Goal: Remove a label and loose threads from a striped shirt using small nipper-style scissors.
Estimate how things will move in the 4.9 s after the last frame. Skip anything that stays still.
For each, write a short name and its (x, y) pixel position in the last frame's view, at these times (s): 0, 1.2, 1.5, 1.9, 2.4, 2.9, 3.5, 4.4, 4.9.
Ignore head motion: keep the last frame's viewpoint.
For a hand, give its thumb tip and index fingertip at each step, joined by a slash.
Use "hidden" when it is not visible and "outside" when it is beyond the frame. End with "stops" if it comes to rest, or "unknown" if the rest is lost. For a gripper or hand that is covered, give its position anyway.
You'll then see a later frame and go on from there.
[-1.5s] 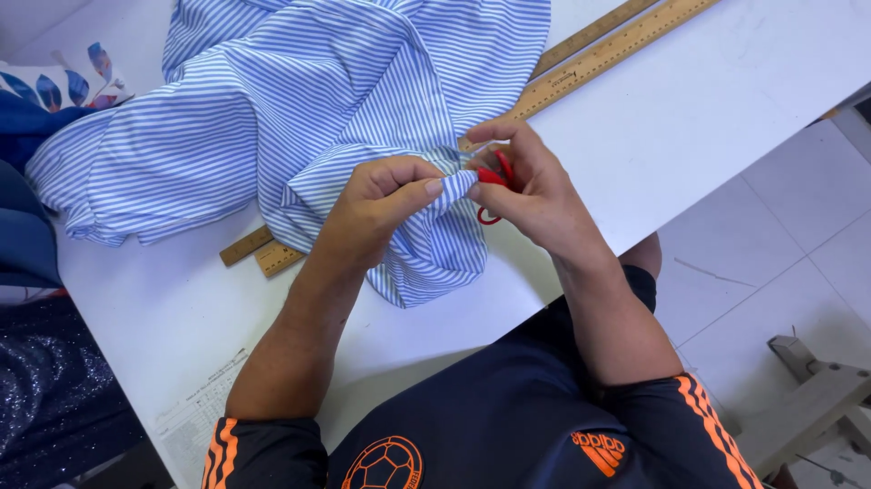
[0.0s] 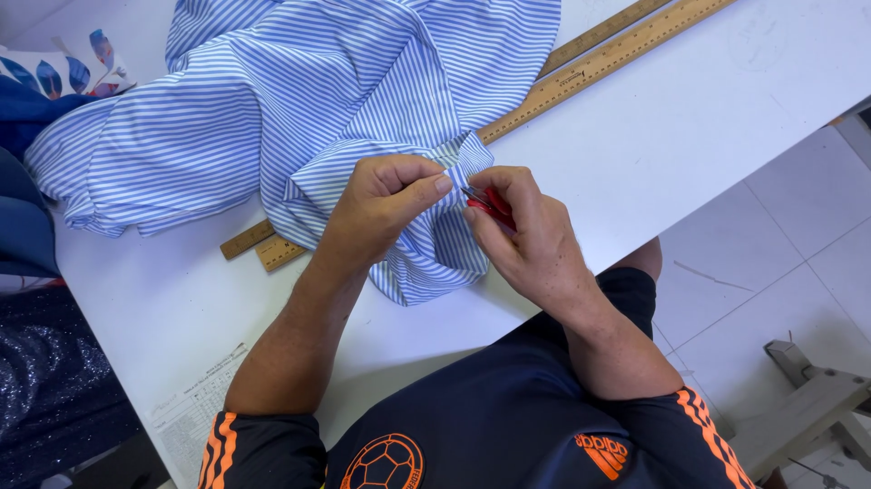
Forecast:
red thread snips: (490, 204) (503, 174) (519, 170) (515, 171) (500, 206) (492, 210) (481, 214) (517, 179) (516, 174)
left hand: (442, 180)/(458, 187) (457, 195)/(468, 196) (451, 193)/(455, 192) (452, 193)/(465, 196) (445, 186)/(460, 189) (441, 186)/(456, 189) (452, 186)/(466, 189) (460, 197)/(475, 200) (438, 195)/(452, 188)
right hand: (473, 209)/(477, 180) (483, 191)/(475, 125) (497, 185)/(496, 119) (494, 186)/(492, 120) (487, 216)/(489, 171) (478, 216)/(479, 173) (472, 212)/(481, 163) (494, 197)/(505, 110) (495, 188)/(495, 122)

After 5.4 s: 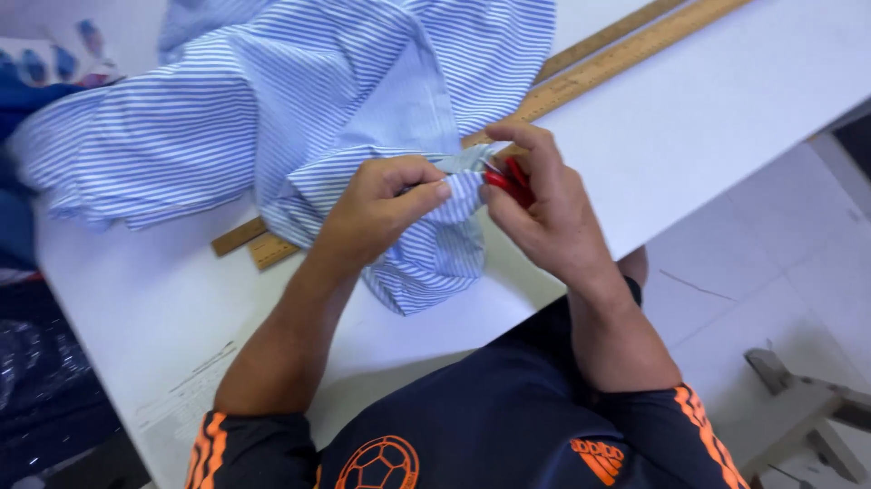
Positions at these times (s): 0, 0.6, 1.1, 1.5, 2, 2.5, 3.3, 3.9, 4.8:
red thread snips: (508, 181) (485, 206) (484, 208) (482, 210) (481, 216) (505, 172) (504, 200) (489, 207) (485, 208)
right hand: (485, 191)/(487, 130) (472, 218)/(471, 161) (468, 219)/(470, 158) (464, 219)/(468, 157) (465, 220)/(473, 145) (486, 189)/(499, 102) (489, 205)/(499, 133) (474, 215)/(476, 147) (471, 217)/(473, 151)

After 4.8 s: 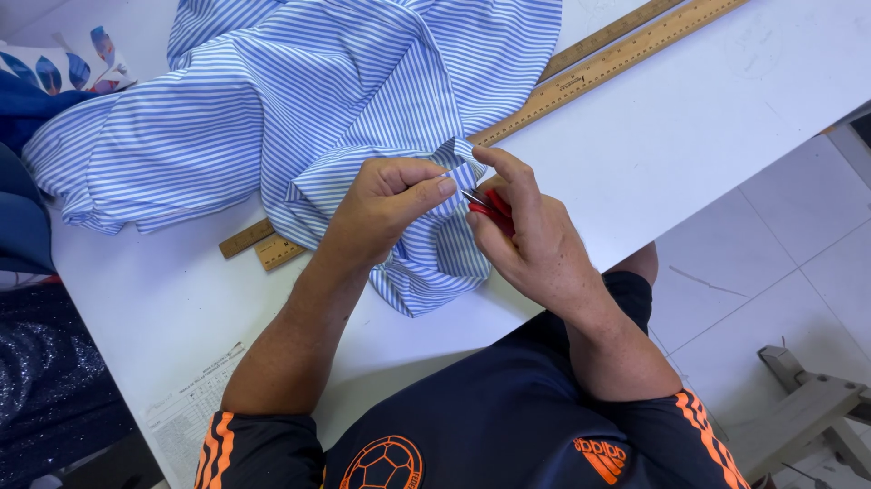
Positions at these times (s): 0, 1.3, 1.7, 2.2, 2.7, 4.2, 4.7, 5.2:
red thread snips: (490, 208) (493, 208) (492, 210) (489, 205) (504, 237) (644, 23) (511, 155) (553, 159)
left hand: (444, 185)/(458, 191) (455, 180)/(468, 190) (462, 184)/(473, 195) (466, 188)/(476, 198) (460, 170)/(466, 187) (400, 173)/(422, 162) (401, 191)/(438, 176) (450, 202)/(459, 204)
right hand: (476, 217)/(477, 150) (478, 215)/(488, 153) (474, 218)/(490, 146) (480, 212)/(492, 142) (469, 211)/(469, 200) (597, 2)/outside (470, 172)/(457, 152) (507, 156)/(502, 141)

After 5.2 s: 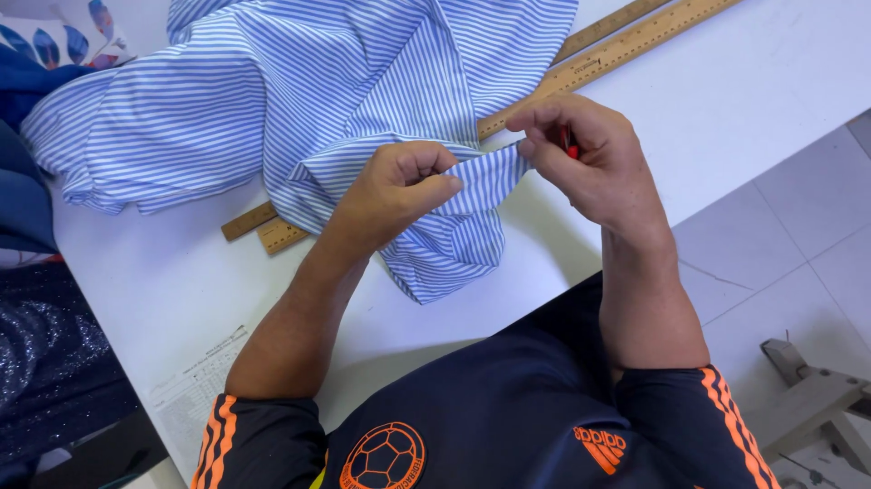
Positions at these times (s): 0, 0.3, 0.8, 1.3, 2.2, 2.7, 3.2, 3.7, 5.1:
blue and white striped shirt: (348, 105) (338, 111) (329, 112) (329, 107) (332, 99) (337, 101) (340, 101) stops
red thread snips: (568, 144) (570, 157) (519, 194) (502, 198) (488, 206) (506, 200) (501, 199) (494, 207) (507, 196)
left hand: (459, 187)/(469, 190) (457, 174)/(460, 192) (452, 168)/(462, 178) (451, 172)/(460, 185) (453, 179)/(461, 192) (453, 172)/(475, 178) (456, 174)/(478, 179) (462, 181)/(479, 187) (455, 171)/(476, 176)
right hand: (519, 141)/(515, 124) (530, 142)/(544, 133) (510, 191)/(504, 163) (481, 209)/(487, 169) (481, 206)/(487, 164) (488, 204)/(497, 169) stops

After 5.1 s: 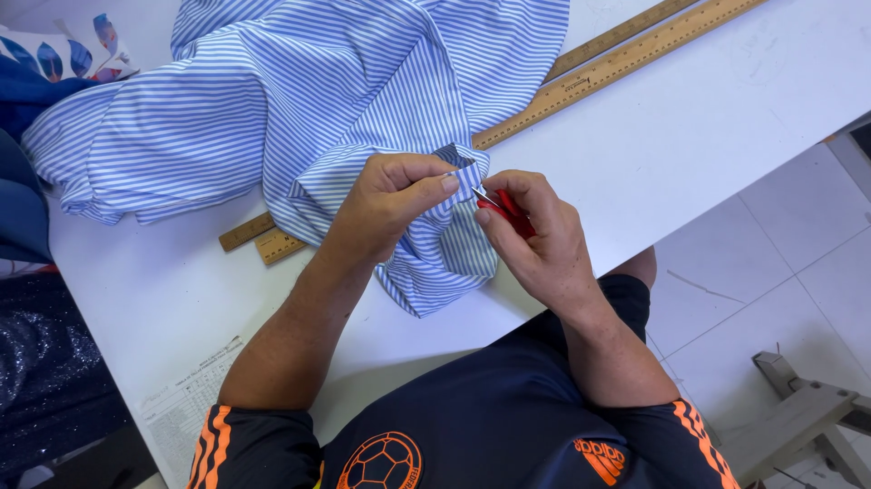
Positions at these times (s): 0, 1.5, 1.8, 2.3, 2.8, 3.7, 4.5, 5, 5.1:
red thread snips: (501, 208) (516, 197) (504, 207) (506, 208) (505, 207) (496, 210) (515, 225) (529, 180) (517, 181)
left hand: (451, 183)/(472, 188) (457, 187)/(480, 184) (456, 185)/(478, 182) (456, 186)/(481, 180) (457, 185)/(482, 177) (465, 186)/(484, 186) (471, 193)/(483, 192) (468, 206)/(492, 197) (464, 206)/(488, 199)
right hand: (483, 210)/(488, 183) (495, 202)/(506, 165) (485, 212)/(491, 177) (486, 213)/(492, 179) (487, 211)/(493, 179) (489, 211)/(498, 172) (509, 207)/(499, 175) (510, 191)/(521, 147) (499, 192)/(506, 147)

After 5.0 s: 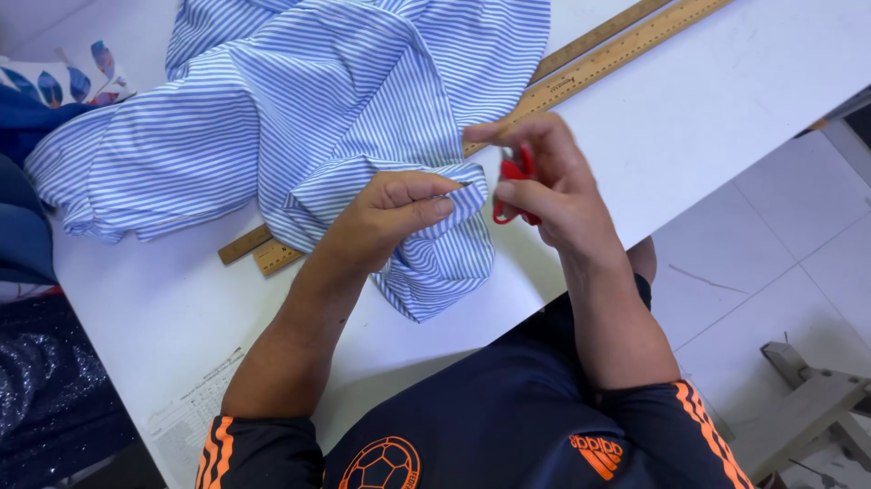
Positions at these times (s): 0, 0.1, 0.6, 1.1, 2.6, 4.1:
red thread snips: (514, 177) (504, 178) (507, 174) (494, 206) (488, 206) (503, 224)
left hand: (455, 204)/(478, 195) (452, 204)/(475, 197) (444, 201)/(460, 203) (446, 189)/(464, 193) (452, 189)/(463, 210) (445, 180)/(458, 201)
right hand: (497, 189)/(504, 144) (487, 190)/(491, 146) (486, 184)/(500, 150) (476, 212)/(479, 177) (464, 208)/(473, 166) (483, 199)/(474, 211)

